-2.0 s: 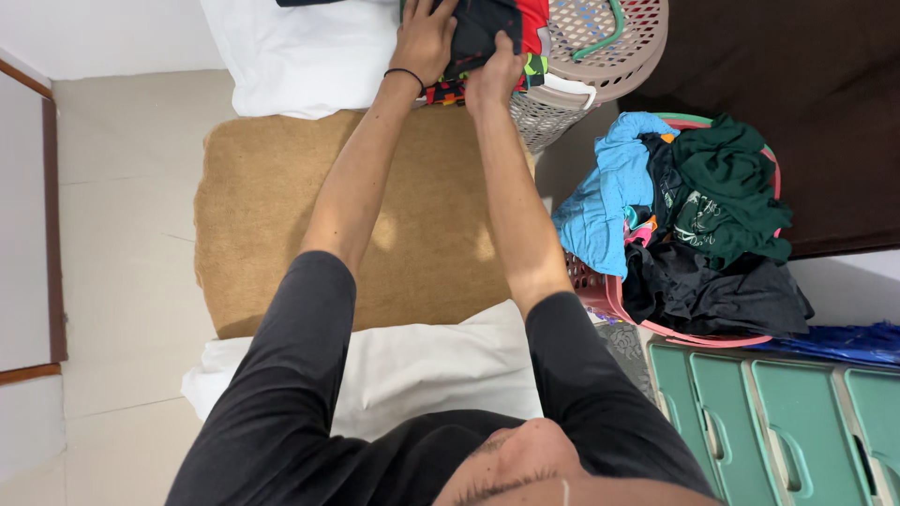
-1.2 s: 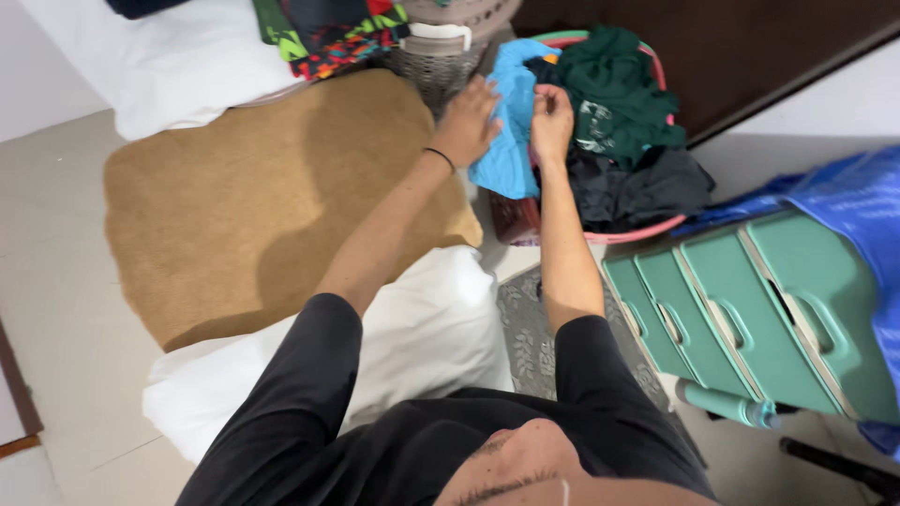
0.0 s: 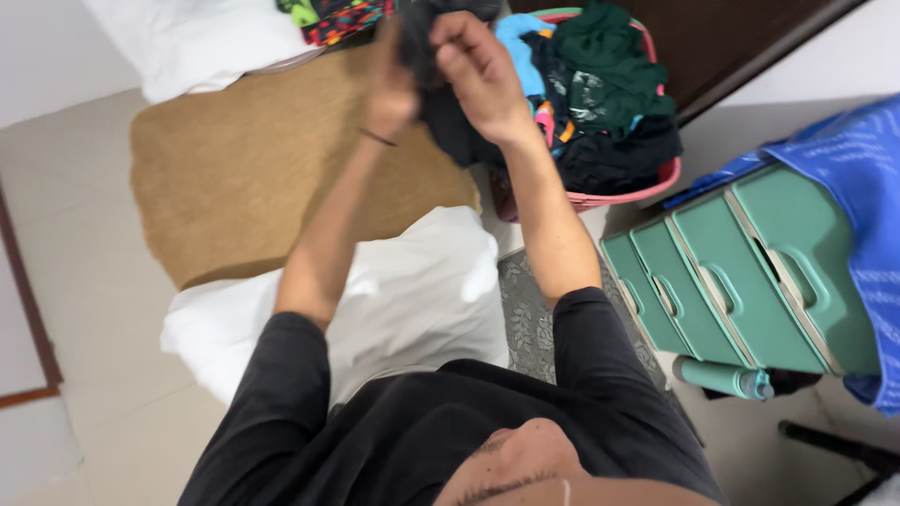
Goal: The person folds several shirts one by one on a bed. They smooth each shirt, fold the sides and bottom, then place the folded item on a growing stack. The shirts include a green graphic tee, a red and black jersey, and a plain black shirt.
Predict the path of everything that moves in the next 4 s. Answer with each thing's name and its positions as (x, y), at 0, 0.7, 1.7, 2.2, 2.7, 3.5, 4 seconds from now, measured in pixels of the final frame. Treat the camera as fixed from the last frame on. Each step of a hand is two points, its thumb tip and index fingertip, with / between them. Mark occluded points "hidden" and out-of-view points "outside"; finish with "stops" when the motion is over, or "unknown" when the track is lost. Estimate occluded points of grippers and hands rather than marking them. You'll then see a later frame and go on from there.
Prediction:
plain black shirt: (447, 77) (310, 199) (275, 189) (302, 169) (320, 113) (314, 132) (306, 146)
left hand: (409, 68)/(395, 23) (224, 203)/(193, 186) (253, 182)/(261, 174) (226, 166)/(220, 145) (133, 103)/(158, 100) (122, 182)/(119, 174) (54, 158)/(63, 152)
right hand: (451, 57)/(442, 43) (390, 188)/(392, 159) (352, 158)/(361, 158) (374, 129)/(373, 115) (389, 37)/(403, 20) (411, 54)/(420, 44) (454, 96)/(452, 78)

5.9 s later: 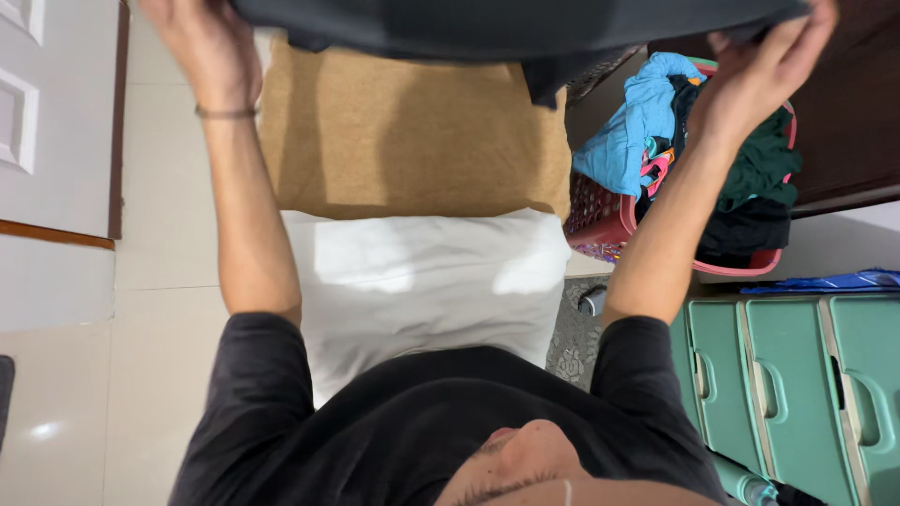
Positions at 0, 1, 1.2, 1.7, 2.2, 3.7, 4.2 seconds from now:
plain black shirt: (506, 28) (442, 137) (443, 137) (463, 143) (496, 124) (429, 107) (425, 120)
left hand: outside (297, 227)/(314, 228) (360, 211)/(370, 207) (365, 179)/(377, 118) (282, 69)/(272, 55) (302, 9)/(281, 2) (315, 183)/(284, 184)
right hand: (796, 27)/(801, 0) (623, 206)/(616, 197) (529, 214)/(529, 162) (433, 256)/(410, 240) (648, 106)/(654, 82) (562, 52)/(568, 47) (564, 178)/(570, 190)

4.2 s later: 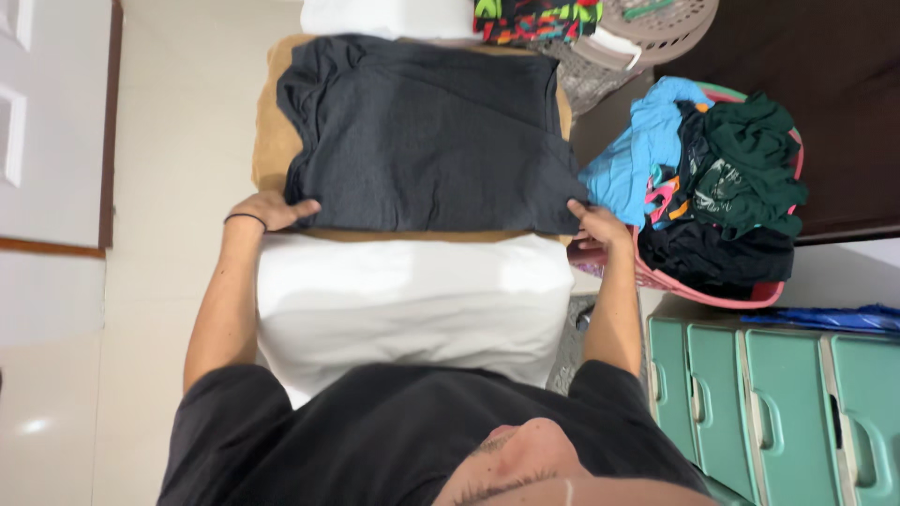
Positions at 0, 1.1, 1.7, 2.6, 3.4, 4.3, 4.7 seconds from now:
left hand: (314, 205)/(282, 204) (266, 168)/(248, 139) (300, 246)/(304, 213) (257, 217)/(256, 222) (226, 231)/(235, 235) (257, 133)/(258, 140) (286, 213)/(262, 195)
right hand: (571, 203)/(576, 214) (615, 182)/(623, 161) (560, 217)/(587, 175) (619, 207)/(616, 205) (634, 224)/(634, 215) (585, 152)/(595, 141) (569, 202)/(585, 190)

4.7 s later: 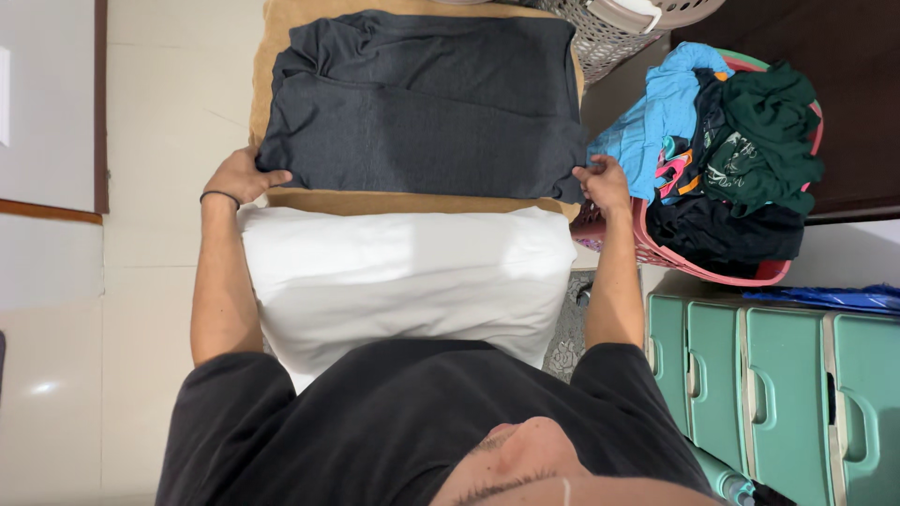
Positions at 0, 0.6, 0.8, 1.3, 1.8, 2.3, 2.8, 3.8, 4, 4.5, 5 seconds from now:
plain black shirt: (425, 110) (424, 111) (419, 114) (428, 108) (431, 71) (454, 6) (414, 99) stops
left hand: (290, 176)/(264, 159) (270, 164)/(267, 170) (268, 134)/(248, 133) (275, 93)/(269, 88) (222, 5)/(219, 7) outside (242, 179)/(247, 173) (260, 116)/(260, 118) (251, 108)/(251, 109) (269, 178)/(248, 171) (258, 169)/(251, 157)
right hand: (575, 168)/(591, 157) (575, 166)/(587, 155) (580, 137)/(599, 125) (609, 107)/(617, 101) (650, 42)/(654, 43) (724, 42)/(745, 31) (603, 193)/(601, 187) (581, 137)/(596, 119) (581, 133)/(599, 111) (560, 168)/(584, 162) (575, 171)/(578, 169)

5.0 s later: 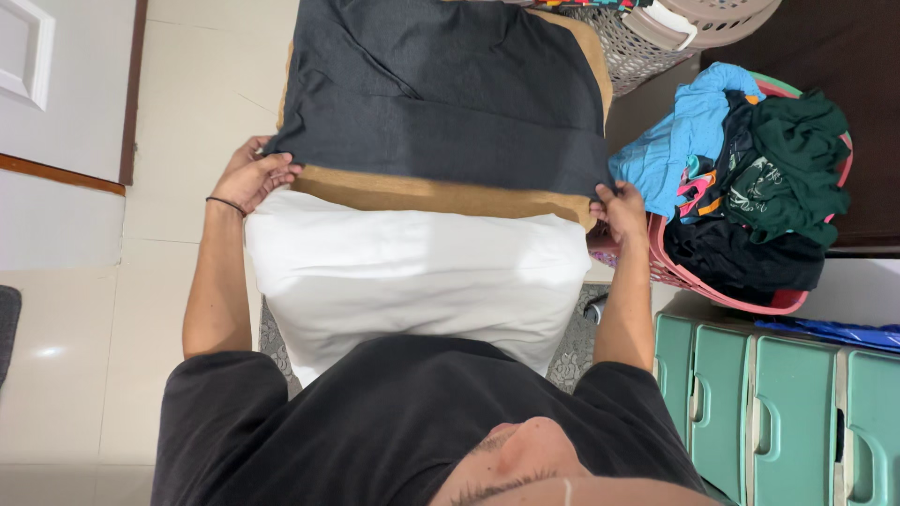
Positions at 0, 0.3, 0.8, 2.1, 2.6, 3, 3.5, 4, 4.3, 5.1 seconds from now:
left hand: (285, 155)/(279, 143) (284, 151)/(272, 143) (261, 131)/(254, 136) outside outside outside outside outside outside outside
right hand: (601, 185)/(605, 184) (603, 189)/(605, 187) (607, 174)/(628, 161) (581, 21)/(590, 12) (592, 17)/(594, 25) (597, 19)/(603, 10) (596, 41)/(591, 31) (601, 33)/(603, 14) (602, 37)/(609, 23) (625, 9)/(610, 10)

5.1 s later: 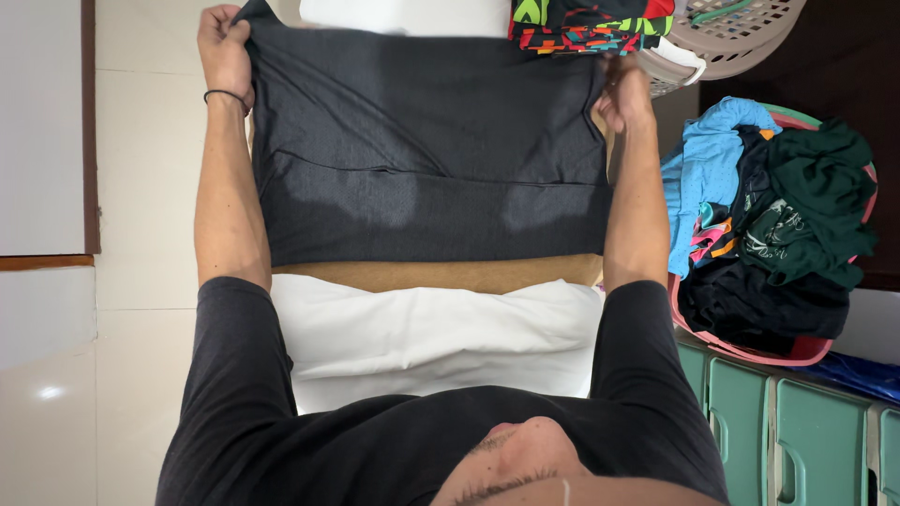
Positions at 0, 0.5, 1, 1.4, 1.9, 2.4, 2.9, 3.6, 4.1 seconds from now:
plain black shirt: (429, 146) (428, 148) (436, 192) (435, 192) (435, 196) (426, 167) (433, 193) (437, 195) (440, 202)
left hand: (249, 26)/(240, 15) (237, 39)/(232, 42) (274, 165)/(269, 155) (285, 174)/(280, 172) (291, 209)/(287, 200) (256, 48)/(250, 59) (269, 139)/(253, 139) (284, 149)/(273, 151) (272, 163)/(267, 160)
right hand: (622, 52)/(607, 53) (617, 120)/(620, 79) (603, 191)/(604, 158) (596, 179)/(611, 152) (596, 204)/(604, 174) (618, 155)/(634, 120) (610, 179)/(622, 149) (605, 183)/(606, 165) (624, 188)/(630, 178)

